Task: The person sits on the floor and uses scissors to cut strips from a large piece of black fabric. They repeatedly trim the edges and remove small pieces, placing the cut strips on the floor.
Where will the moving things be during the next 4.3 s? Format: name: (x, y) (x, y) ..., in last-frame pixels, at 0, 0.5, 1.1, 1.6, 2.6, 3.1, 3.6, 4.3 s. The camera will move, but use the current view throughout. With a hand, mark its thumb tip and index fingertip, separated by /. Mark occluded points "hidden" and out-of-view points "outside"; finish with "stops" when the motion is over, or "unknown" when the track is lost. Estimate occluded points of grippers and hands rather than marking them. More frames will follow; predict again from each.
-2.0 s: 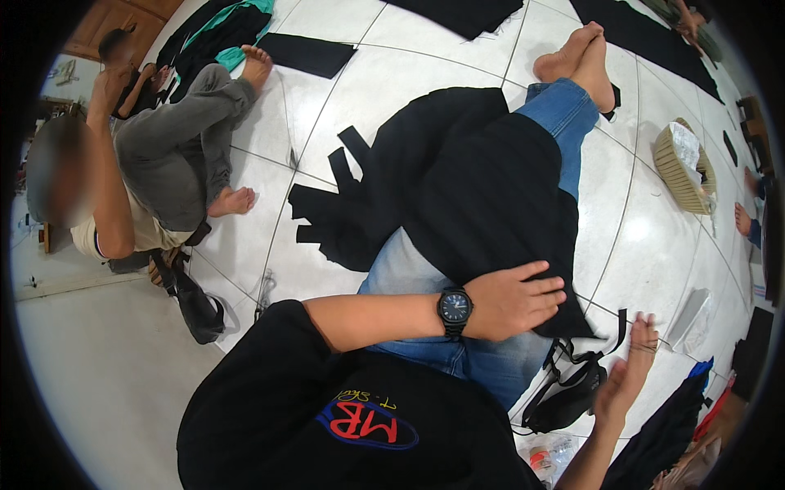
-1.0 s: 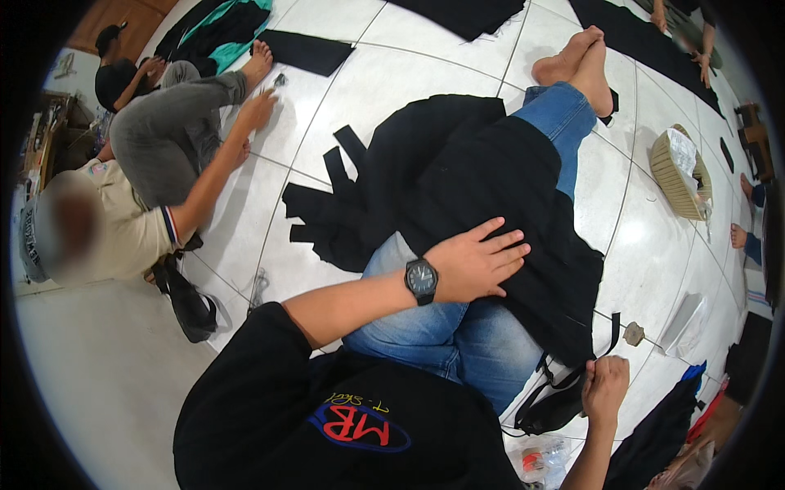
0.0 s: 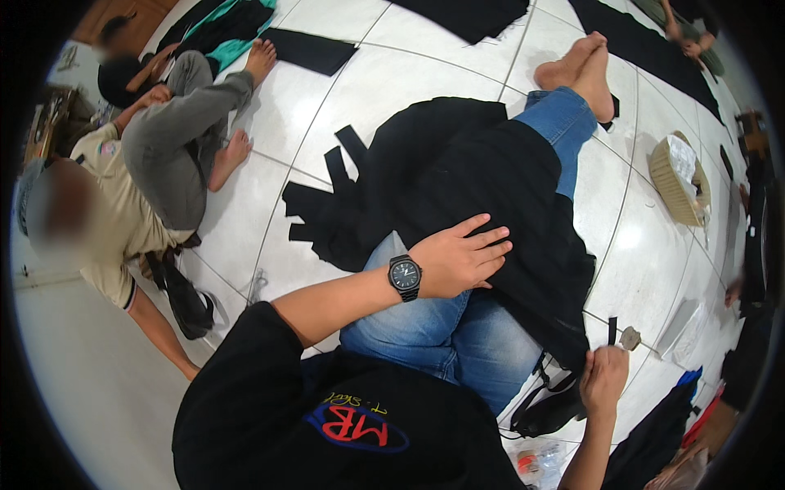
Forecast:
red thread snips: hidden hidden (594, 407) (595, 380) (633, 410) (644, 419) (484, 358) (603, 326)
left hand: (486, 284)/(503, 257) (489, 287)/(507, 262) (491, 290)/(504, 260) (490, 286)/(504, 259) (484, 287)/(501, 262) (495, 303)/(505, 272) (448, 278)/(451, 275) (229, 318)/(225, 307)
right hand: (593, 353)/(599, 358) (616, 385)/(619, 396) (627, 384)/(615, 395) (596, 370)/(603, 382) (633, 407)/(632, 419) (666, 418)/(657, 412) (526, 309)/(476, 281) (631, 291)/(610, 275)

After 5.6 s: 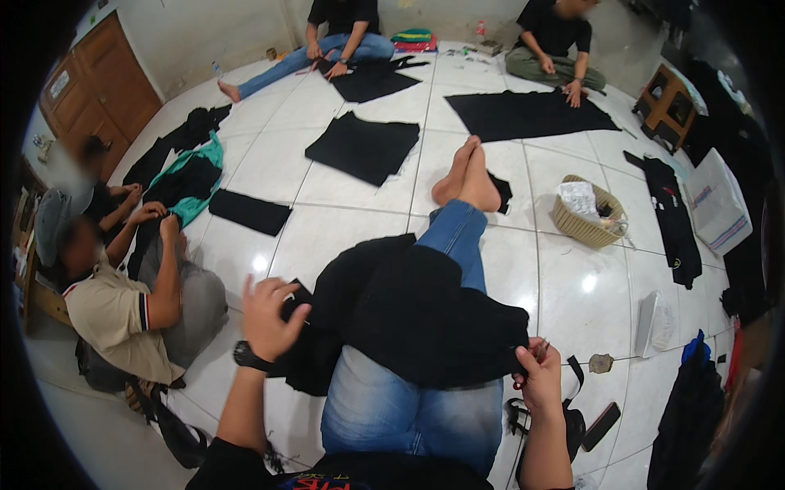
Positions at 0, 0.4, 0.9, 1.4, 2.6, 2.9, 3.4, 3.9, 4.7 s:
large black fabric piece: (432, 318) (411, 304) (413, 311) (413, 313) (409, 318) stops
red thread snips: (530, 363) (515, 374) (497, 382) (516, 384) (528, 387) (518, 391) (518, 387) (517, 393) (516, 395)
left hand: (313, 310)/(300, 295) (504, 360)/(514, 353) (503, 366)/(496, 366) (501, 368)/(498, 367) (505, 369)/(499, 367) (504, 365)/(498, 364) (506, 365)/(499, 364) (506, 365)/(500, 364) (507, 372)/(500, 369)
right hand: (518, 349)/(521, 348) (492, 373)/(498, 369) (486, 386)/(486, 394) (496, 378)/(500, 379) (509, 380)/(510, 372) (498, 385)/(498, 392) (495, 381)/(499, 375) (502, 375)/(504, 376) (511, 379)/(509, 381)

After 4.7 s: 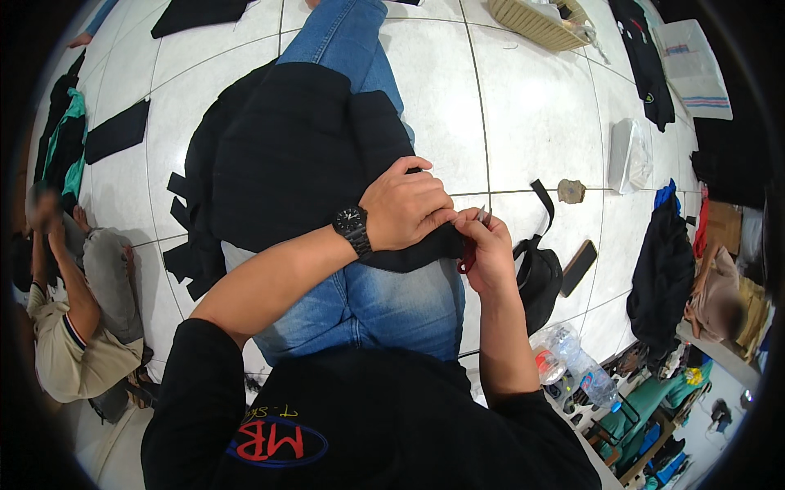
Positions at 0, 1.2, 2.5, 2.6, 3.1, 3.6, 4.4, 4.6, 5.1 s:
large black fabric piece: (307, 162) (319, 168) (330, 168) (333, 167) (321, 164) (317, 170) (318, 168) stops
red thread snips: (471, 243) (519, 226) hidden hidden hidden hidden hidden hidden hidden
left hand: (452, 214)/(441, 210) (455, 259)/(463, 183) (436, 247)/(441, 220) (437, 246)/(442, 219) (443, 246)/(445, 217) (444, 245)/(444, 213) (436, 243)/(440, 207) (436, 244)/(440, 206) (427, 240)/(435, 197)
right hand: (460, 220)/(458, 222) (528, 187)/(522, 198) (526, 261)/(527, 259) (548, 248)/(548, 255) (519, 261)/(534, 265) (508, 231)/(516, 220) (534, 261)/(547, 265) (546, 257)/(556, 277) (539, 255)/(553, 261)

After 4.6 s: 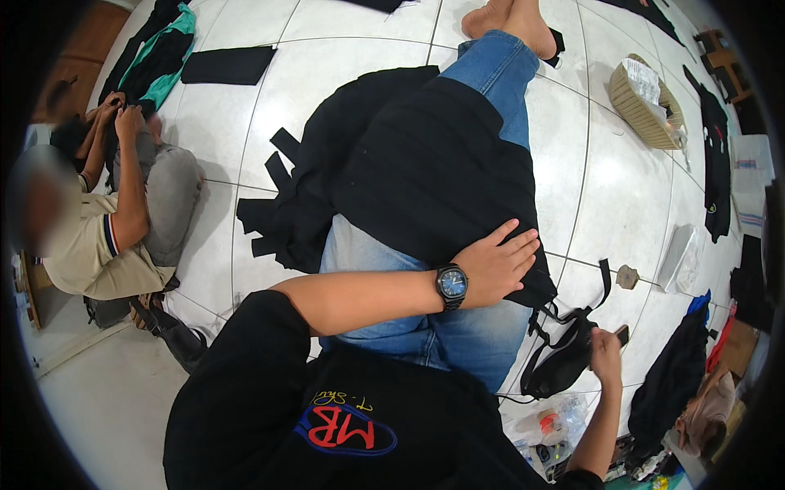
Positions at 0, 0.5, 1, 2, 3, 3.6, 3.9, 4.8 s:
large black fabric piece: (439, 184) (441, 180) (441, 180) (438, 176) (439, 169) stops
left hand: (519, 287)/(533, 256) (513, 282)/(532, 247) (511, 282)/(531, 247) (494, 261)/(518, 234) (476, 252)/(488, 219) (479, 260)/(494, 231) (472, 249)/(476, 213) (475, 254)/(480, 219)
right hand: (593, 327)/(594, 347) (590, 323)/(599, 331) (622, 347)/(612, 359) (582, 316)/(592, 325) (585, 313)/(596, 318) (613, 316)/(601, 341) (581, 293)/(588, 297) (601, 329)/(597, 349)

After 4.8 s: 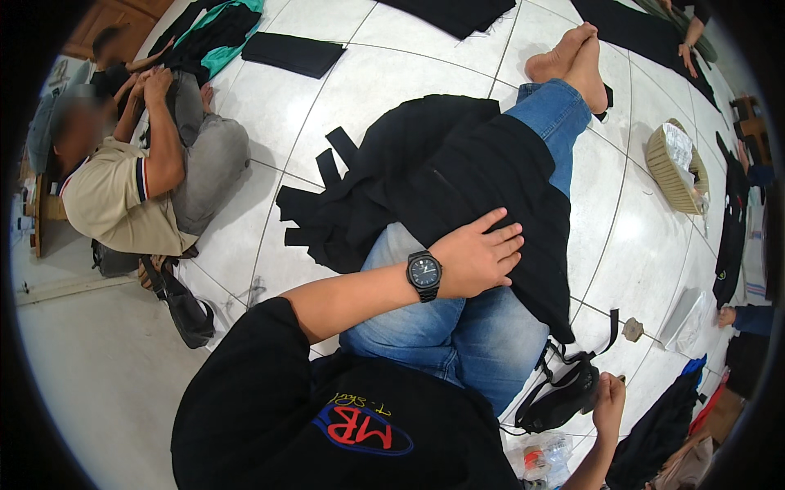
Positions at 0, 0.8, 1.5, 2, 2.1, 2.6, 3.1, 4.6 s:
red thread snips: hidden hidden hidden hidden hidden (643, 401) (501, 342) hidden
left hand: (506, 285)/(517, 253) (497, 276)/(510, 246) (497, 277)/(511, 247) (496, 278)/(512, 247) (496, 277)/(512, 246) (522, 300)/(536, 269) (481, 263)/(481, 259) (319, 263)/(322, 253)
right hand: (603, 374)/(595, 393) (596, 361)/(599, 373) (614, 381)/(615, 392) (630, 403)/(629, 415) (635, 412)/(633, 423) (674, 389)/(665, 375) (544, 291)/(505, 261) (602, 349)/(578, 352)

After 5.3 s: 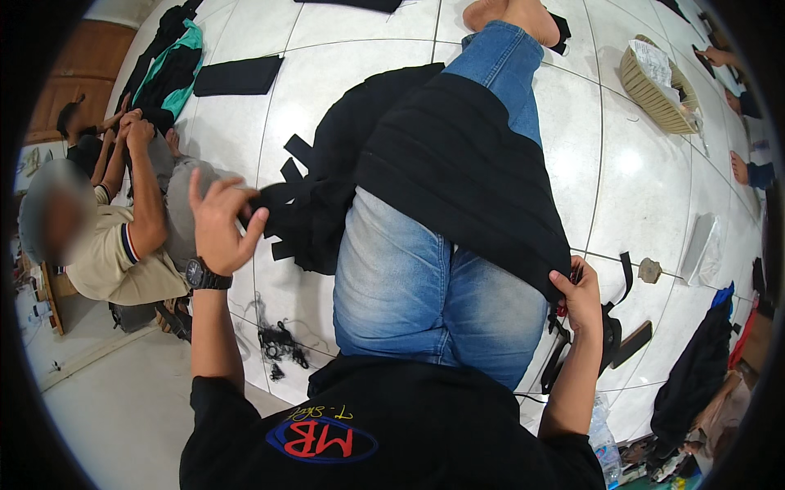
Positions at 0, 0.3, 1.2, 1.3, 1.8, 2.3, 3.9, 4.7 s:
large black fabric piece: (464, 171) (484, 177) (464, 165) (464, 166) (462, 167) (464, 165) (465, 168) (460, 175)
red thread snips: (568, 292) (567, 303) (561, 312) (580, 302) (582, 292) (583, 282) (635, 315) hidden
left hand: (266, 209)/(255, 199) (418, 210)/(423, 180) (553, 270)/(551, 261) (554, 270)/(553, 260) (560, 257)/(554, 253) (563, 263)/(558, 257) (558, 301)/(581, 235) (555, 285)/(561, 260)
right hand: (549, 269)/(557, 270) (562, 266)/(568, 268) (586, 280)/(571, 271) (584, 278)/(575, 268) (537, 281)/(532, 289) (553, 274)/(554, 271) (652, 293)/(647, 293) (602, 279)/(607, 277)

